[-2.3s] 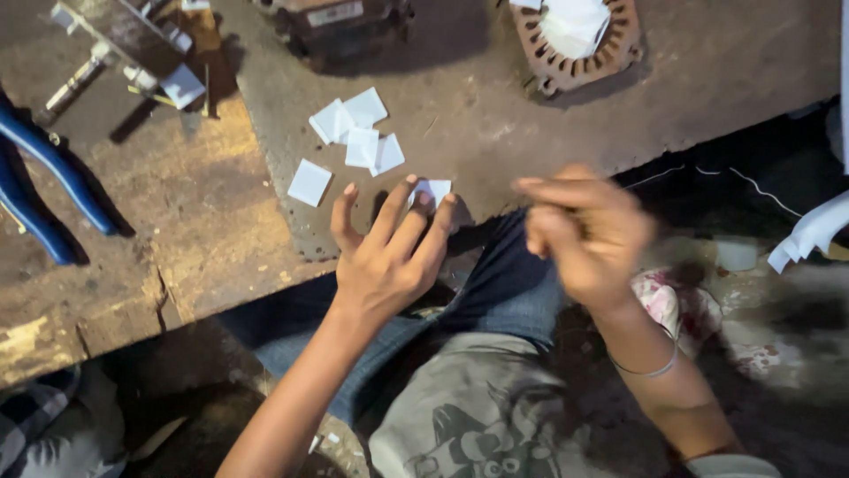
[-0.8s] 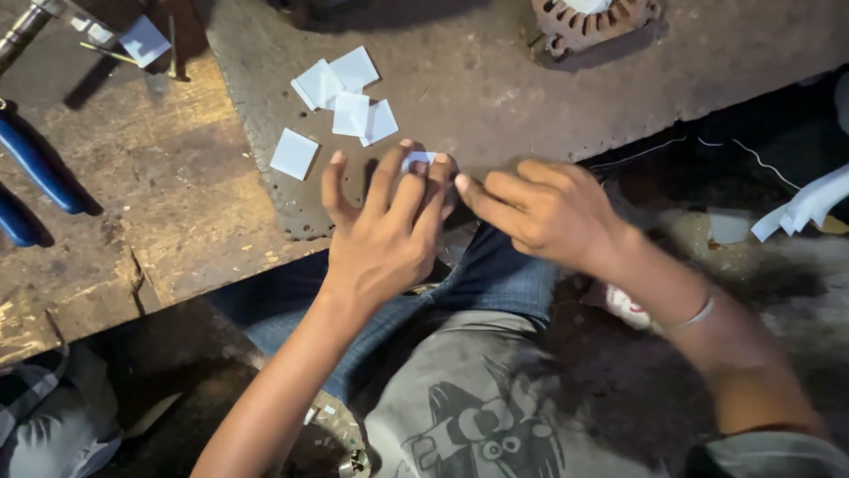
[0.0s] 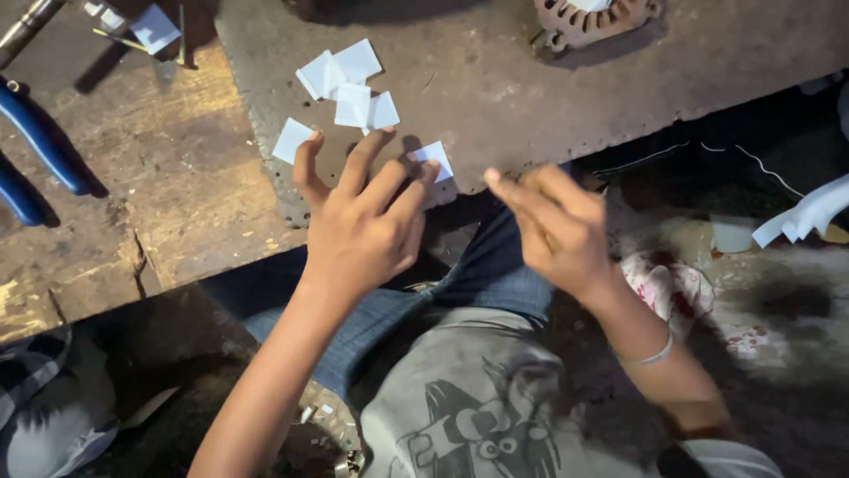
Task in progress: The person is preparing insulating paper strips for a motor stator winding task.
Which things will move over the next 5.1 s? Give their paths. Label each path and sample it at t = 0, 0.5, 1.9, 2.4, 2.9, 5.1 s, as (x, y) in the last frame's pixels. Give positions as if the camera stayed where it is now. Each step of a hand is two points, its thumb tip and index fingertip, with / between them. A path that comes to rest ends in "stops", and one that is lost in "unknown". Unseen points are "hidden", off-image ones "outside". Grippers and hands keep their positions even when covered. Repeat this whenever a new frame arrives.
red-handled screwdriver: (486, 182) (504, 171) (542, 154) (528, 111) (525, 108) (532, 119)
left hand: (412, 196)/(425, 169) (426, 211)/(440, 171) (408, 115)/(379, 53) (382, 65)/(357, 70) (373, 73)/(351, 97) unknown
right hand: (511, 200)/(483, 178) (504, 167)/(469, 143) (527, 148)/(509, 127) (532, 72)/(523, 53) (530, 75)/(518, 56) (541, 82)/(524, 67)

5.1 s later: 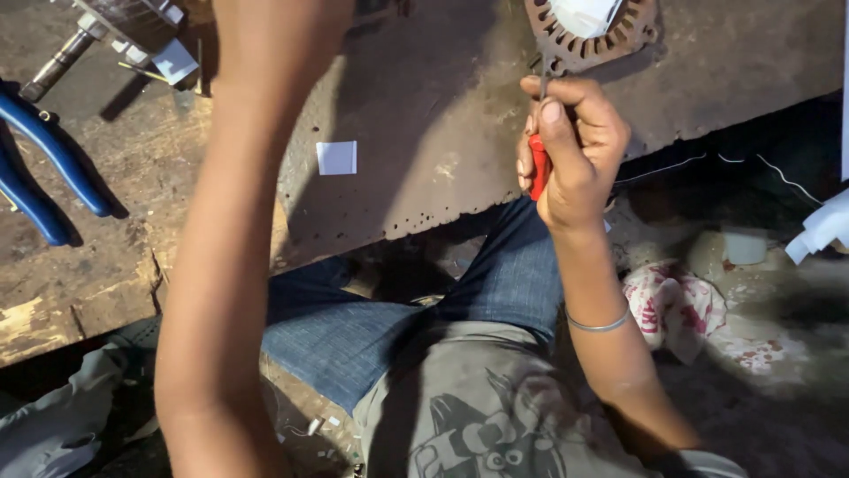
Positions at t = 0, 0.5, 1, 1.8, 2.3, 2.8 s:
metal motor rotor with shaft: (122, 13) (122, 13) (70, 5) (98, 1) outside outside

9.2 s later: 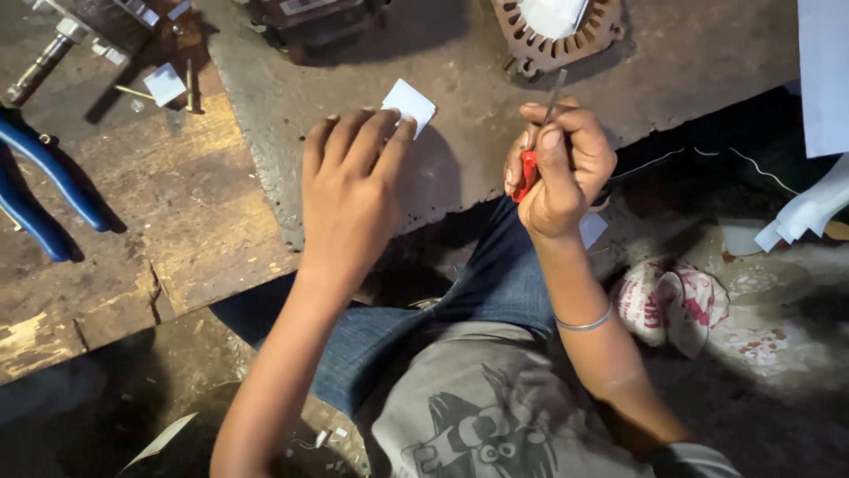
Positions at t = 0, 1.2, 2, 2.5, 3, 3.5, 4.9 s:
red-handled screwdriver: (533, 149) (465, 173) (459, 175) (451, 173) (462, 176) (457, 173) (443, 199)
white insulating paper square: (409, 106) (392, 151) (409, 185) (409, 185) (412, 194) (413, 185) (411, 184)
left hand: (393, 165)/(408, 121) (395, 215)/(413, 176) (404, 226)/(418, 194) (404, 221)/(429, 191) (390, 183)/(410, 139) (420, 215)/(419, 195) (427, 218)/(425, 201)
right hand: (554, 134)/(537, 124) (475, 189)/(447, 159) (474, 193)/(447, 163) (481, 195)/(448, 166) (484, 183)/(457, 155) (478, 187)/(453, 159) (493, 207)/(451, 179)

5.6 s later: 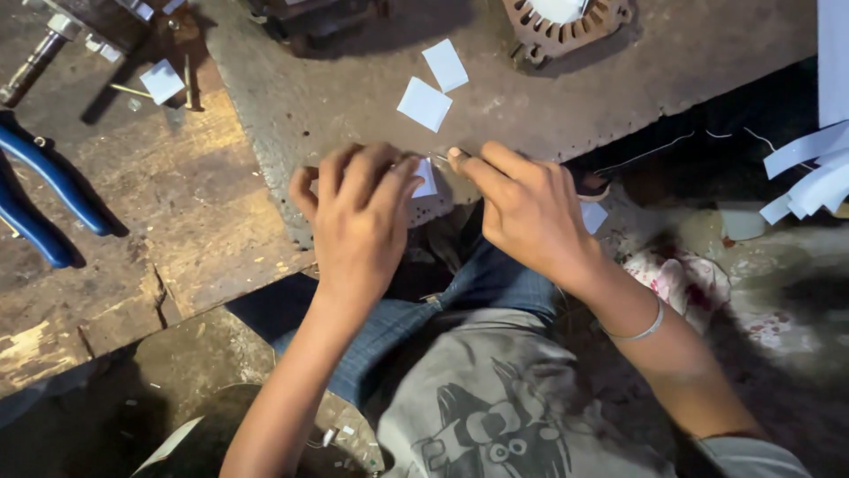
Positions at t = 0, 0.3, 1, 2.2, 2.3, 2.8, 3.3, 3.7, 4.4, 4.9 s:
white insulating paper square: (419, 178) (416, 178) (414, 176) (357, 149) stops
white insulating paper square: (424, 104) (424, 104) (424, 104) (407, 148) (405, 162) (429, 178) (413, 183) (412, 181) (412, 177) (423, 196)
left hand: (409, 190)/(410, 167) (421, 217)/(432, 183) (431, 192)/(421, 177) (426, 186)/(426, 168) (424, 194)/(426, 169) (423, 188)/(424, 162) (429, 213)/(423, 181) (417, 218)/(420, 188) (435, 209)/(430, 193) (419, 211)/(421, 189)
right hand: (494, 183)/(456, 154) (496, 180)/(462, 157) (493, 185)/(456, 159) (488, 177)/(460, 152) (488, 178)/(460, 153) (489, 181)/(461, 153) (489, 179)/(461, 156) (486, 203)/(441, 177) (491, 202)/(441, 177) (484, 186)/(445, 159)

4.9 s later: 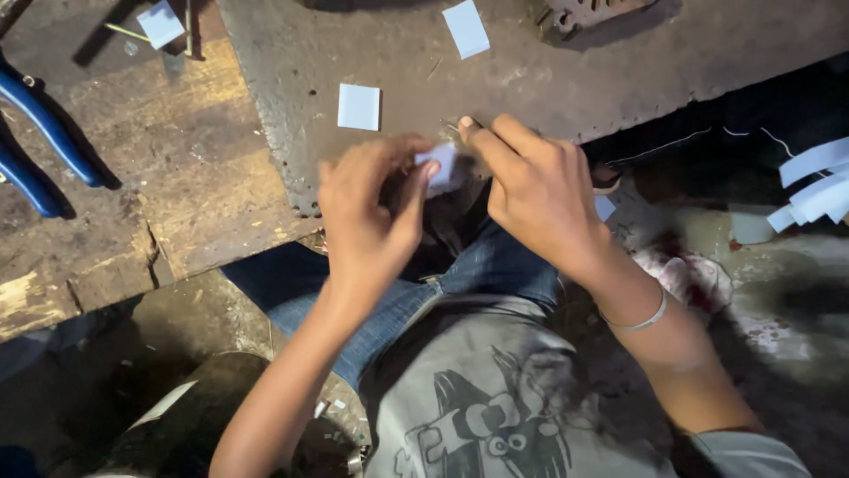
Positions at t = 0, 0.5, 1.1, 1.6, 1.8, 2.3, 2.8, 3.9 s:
red-handled screwdriver: (456, 130) (454, 143) (464, 137) (458, 162) (455, 170) (506, 120) (458, 144) (450, 158)
white insulating paper square: (435, 165) (420, 143) (438, 154) (424, 149) (403, 129) (186, 121) stops
white insulating paper rectangle: (466, 28) (466, 28) (466, 28) (466, 28) (466, 28) (441, 173) (425, 163) (417, 167)
left hand: (430, 181)/(434, 157) (435, 184)/(439, 157) (442, 166)/(430, 148) (432, 191)/(431, 165) (426, 177)/(423, 162) (451, 194)/(446, 145) (439, 192)/(438, 169) (434, 189)/(429, 176)
right hand: (500, 159)/(463, 126) (512, 161)/(471, 133) (511, 161)/(473, 138) (500, 162)/(466, 136) (511, 192)/(466, 175) (522, 133)/(510, 115) (512, 168)/(469, 137) (503, 185)/(455, 156)

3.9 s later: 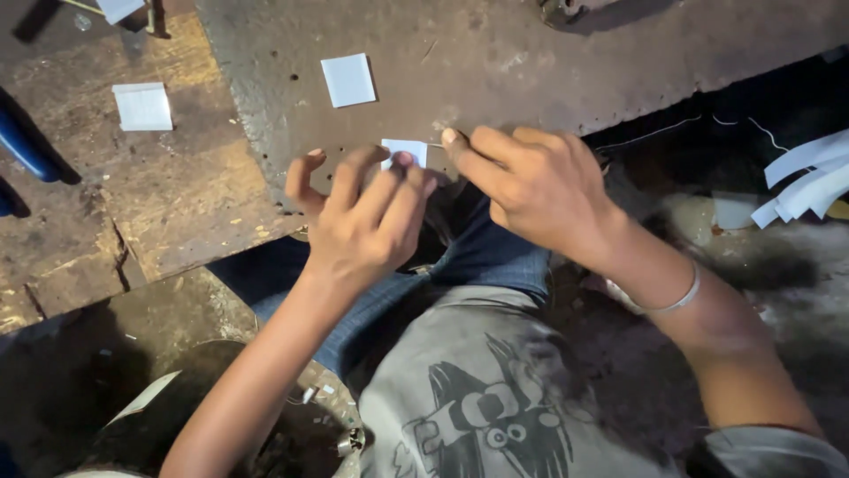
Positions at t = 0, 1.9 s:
red-handled screwdriver: (440, 146) (564, 123)
white insulating paper rectangle: (405, 154) (346, 76)
left hand: (423, 179)/(418, 165) outside
right hand: (496, 175)/(446, 144) (576, 94)/(576, 58)

